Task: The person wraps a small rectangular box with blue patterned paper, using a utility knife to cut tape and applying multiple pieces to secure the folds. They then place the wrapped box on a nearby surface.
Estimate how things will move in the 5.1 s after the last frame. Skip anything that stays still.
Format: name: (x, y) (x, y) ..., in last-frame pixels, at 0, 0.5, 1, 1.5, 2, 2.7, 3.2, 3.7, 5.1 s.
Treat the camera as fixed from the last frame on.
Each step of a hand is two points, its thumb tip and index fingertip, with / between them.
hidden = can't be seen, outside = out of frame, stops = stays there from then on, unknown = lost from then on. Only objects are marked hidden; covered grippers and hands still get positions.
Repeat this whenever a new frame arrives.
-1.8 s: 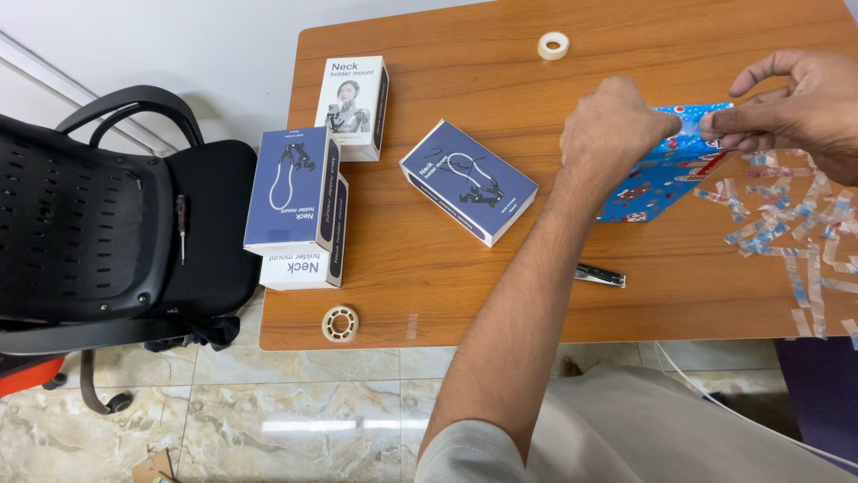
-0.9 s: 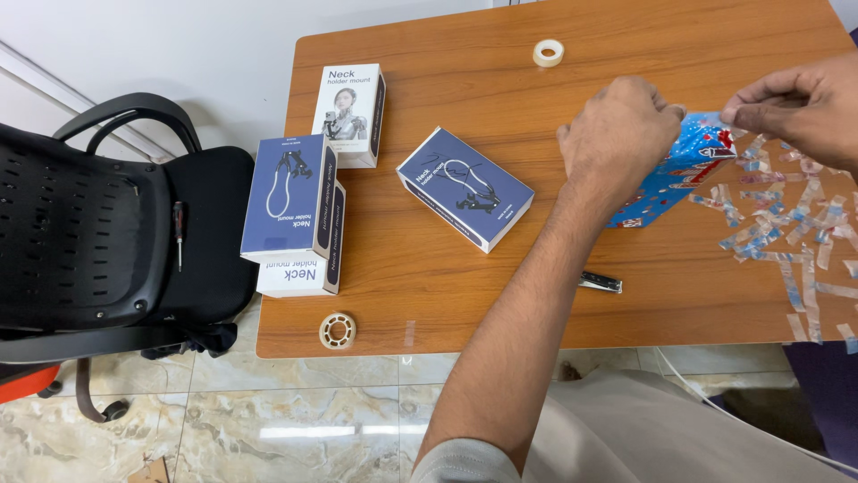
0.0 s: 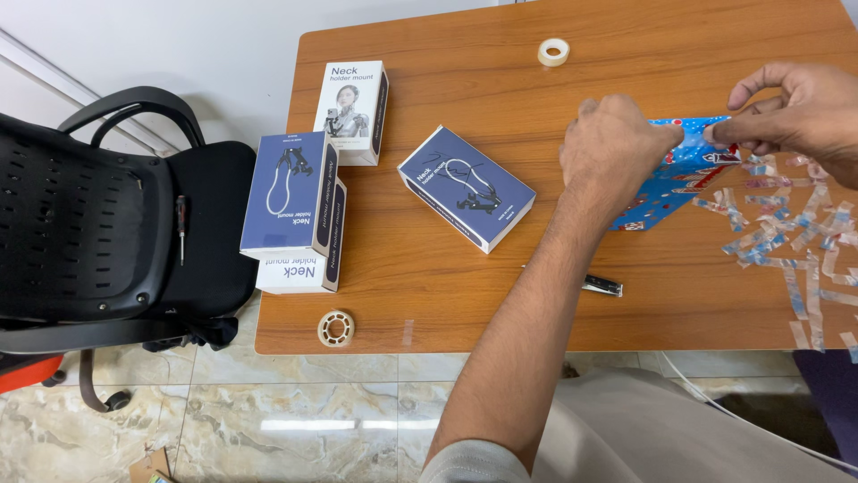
box wrapped in blue patterned paper: (676, 172) (673, 173) (662, 174) (673, 178) (673, 180) (690, 168) (682, 129) (689, 166) (643, 193)
left hand: (676, 136)/(637, 149) (670, 147)/(635, 135) (652, 152)/(598, 120) (684, 141)/(631, 121) (664, 146)/(636, 135) (638, 102)/(624, 146) (672, 160)/(623, 118) (647, 200)/(623, 132) (483, 358)/(489, 346)
right hand: (718, 136)/(737, 105) (709, 150)/(729, 109) (714, 147)/(738, 117) (693, 145)/(698, 156) (697, 148)/(688, 156) (766, 123)/(709, 162) (712, 210)/(732, 112) (685, 207)/(686, 181) (530, 370)/(522, 353)

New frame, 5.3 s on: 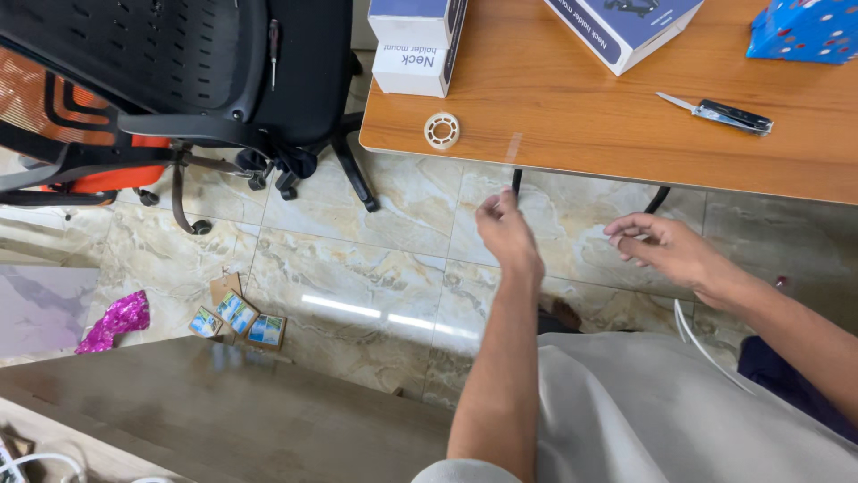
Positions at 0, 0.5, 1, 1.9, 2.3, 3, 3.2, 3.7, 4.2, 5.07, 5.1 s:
strip of clear tape: (513, 149) (511, 165) hidden hidden hidden outside outside outside outside outside outside
left hand: (504, 185)/(498, 190) (511, 180)/(507, 182) (530, 151)/(529, 155) outside outside outside outside outside outside outside outside
right hand: (617, 244)/(608, 237) (613, 232)/(605, 226) (606, 221)/(597, 217) outside outside outside outside outside outside outside outside

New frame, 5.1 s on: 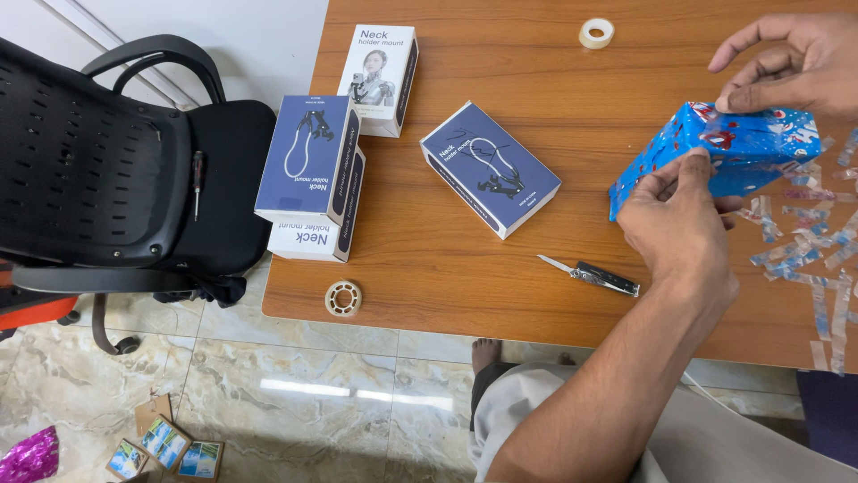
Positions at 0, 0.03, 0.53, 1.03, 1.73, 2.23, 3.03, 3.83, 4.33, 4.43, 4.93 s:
box wrapped in blue patterned paper: (717, 154) (717, 154) (717, 154) (717, 154) (722, 164) (721, 164) (723, 172) (716, 175) (730, 173) stops
strip of clear tape: (711, 129) (710, 129) (704, 135) (701, 133) (702, 137) (700, 138) (699, 160) hidden hidden hidden hidden
left hand: (699, 152)/(704, 163) (698, 152)/(703, 162) (702, 151)/(717, 168) (699, 146)/(705, 167) (693, 156)/(696, 177) (693, 159)/(701, 177) (691, 170)/(697, 184) (667, 178)/(625, 200) (745, 185)/(710, 91) (737, 188)/(707, 94) (729, 193)/(706, 95)
right hand: (731, 102)/(721, 64) (730, 100)/(722, 62) (724, 111)/(718, 68) (720, 112)/(708, 76) (720, 123)/(727, 75) (723, 122)/(750, 70) (702, 150)/(703, 128) (713, 144)/(711, 131) (707, 149)/(710, 139) (708, 148)/(711, 141) (723, 126)/(718, 123)

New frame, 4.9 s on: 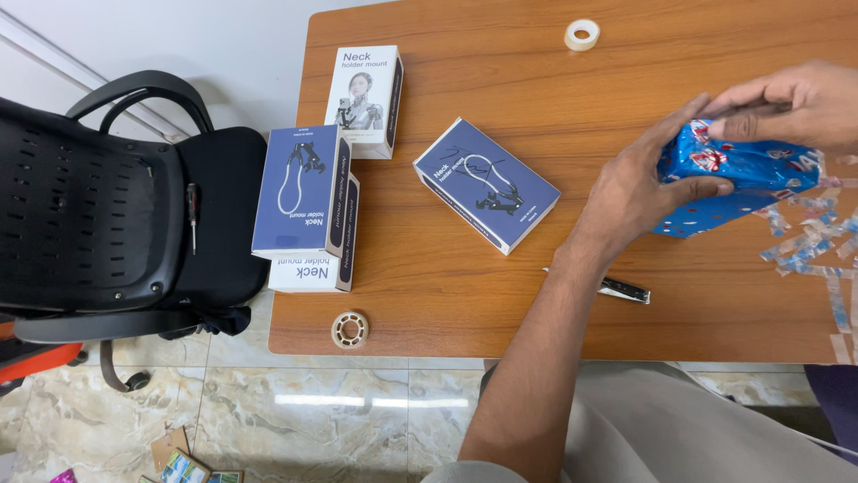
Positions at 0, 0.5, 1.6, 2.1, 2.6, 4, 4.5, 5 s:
box wrapped in blue patterned paper: (733, 174) (735, 174) (646, 166) (721, 197) (704, 198) (652, 150) (644, 174) (689, 157)
left hand: (732, 197)/(699, 97) (732, 199)/(700, 119) (602, 164)/(563, 162) (660, 231)/(629, 154) (670, 212)/(611, 144) (613, 132)/(532, 88) (651, 155)/(564, 119) (649, 183)/(617, 120)
right hand: (718, 123)/(712, 119) (808, 57)/(764, 80) (718, 197)/(705, 163) (742, 241)/(742, 211) (732, 243)/(743, 202) (785, 153)/(777, 113) (699, 203)/(696, 182) (728, 181)/(741, 153)

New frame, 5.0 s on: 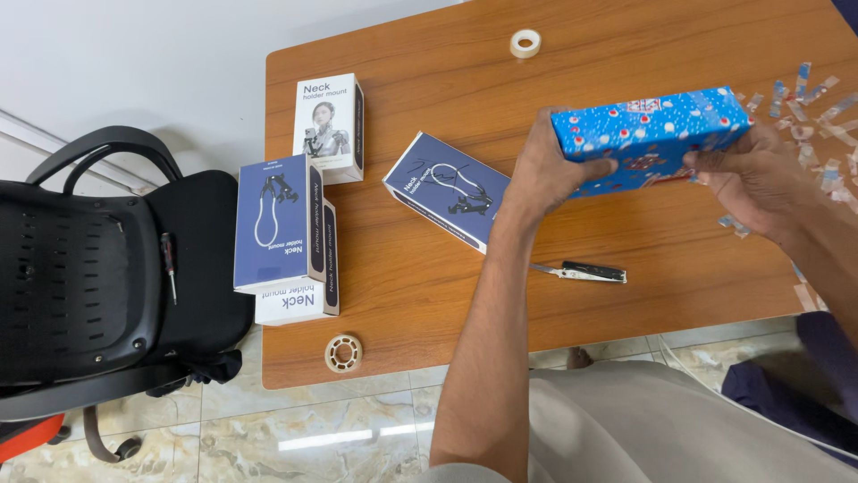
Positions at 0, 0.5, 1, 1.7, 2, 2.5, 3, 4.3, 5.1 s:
box wrapped in blue patterned paper: (648, 141) (631, 175) (626, 176) (635, 175) (636, 175) (681, 151) (710, 203) outside outside
left hand: (616, 170)/(577, 116) (548, 115)/(506, 107) (573, 145)/(535, 144) (597, 150)/(562, 116) (626, 203)/(631, 137) (665, 134)/(649, 145) (697, 202)/(665, 187) outside outside
right hand: (687, 159)/(694, 133) (771, 132)/(730, 123) (706, 136)/(671, 139) (788, 120)/(716, 124) (771, 170)/(722, 165) (785, 200)/(716, 183) (780, 240)/(731, 226) outside outside

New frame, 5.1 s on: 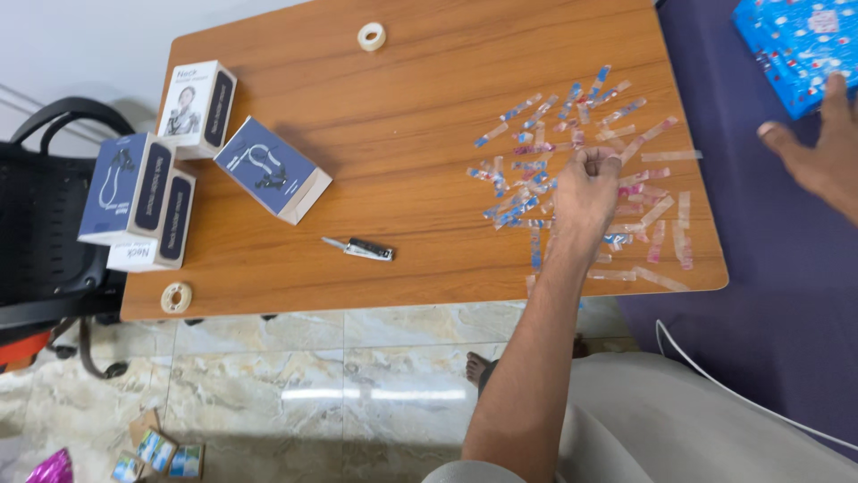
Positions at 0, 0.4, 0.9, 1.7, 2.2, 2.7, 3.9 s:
black-handled folding knife: (359, 248) (359, 248) (359, 248) (368, 204) (407, 149) (385, 131) (359, 128)
left hand: (614, 160)/(609, 157) (557, 166)/(561, 175) (367, 276)/(395, 289) (379, 194)/(381, 176) (409, 146)/(412, 130) (385, 126)/(389, 110) (363, 114)/(370, 103)
right hand: (775, 101)/(779, 105) (700, 116)/(694, 115) (435, 276)/(430, 248) (396, 213)/(392, 199) (432, 160)/(428, 149) (415, 143)/(413, 133) (387, 142)/(391, 134)

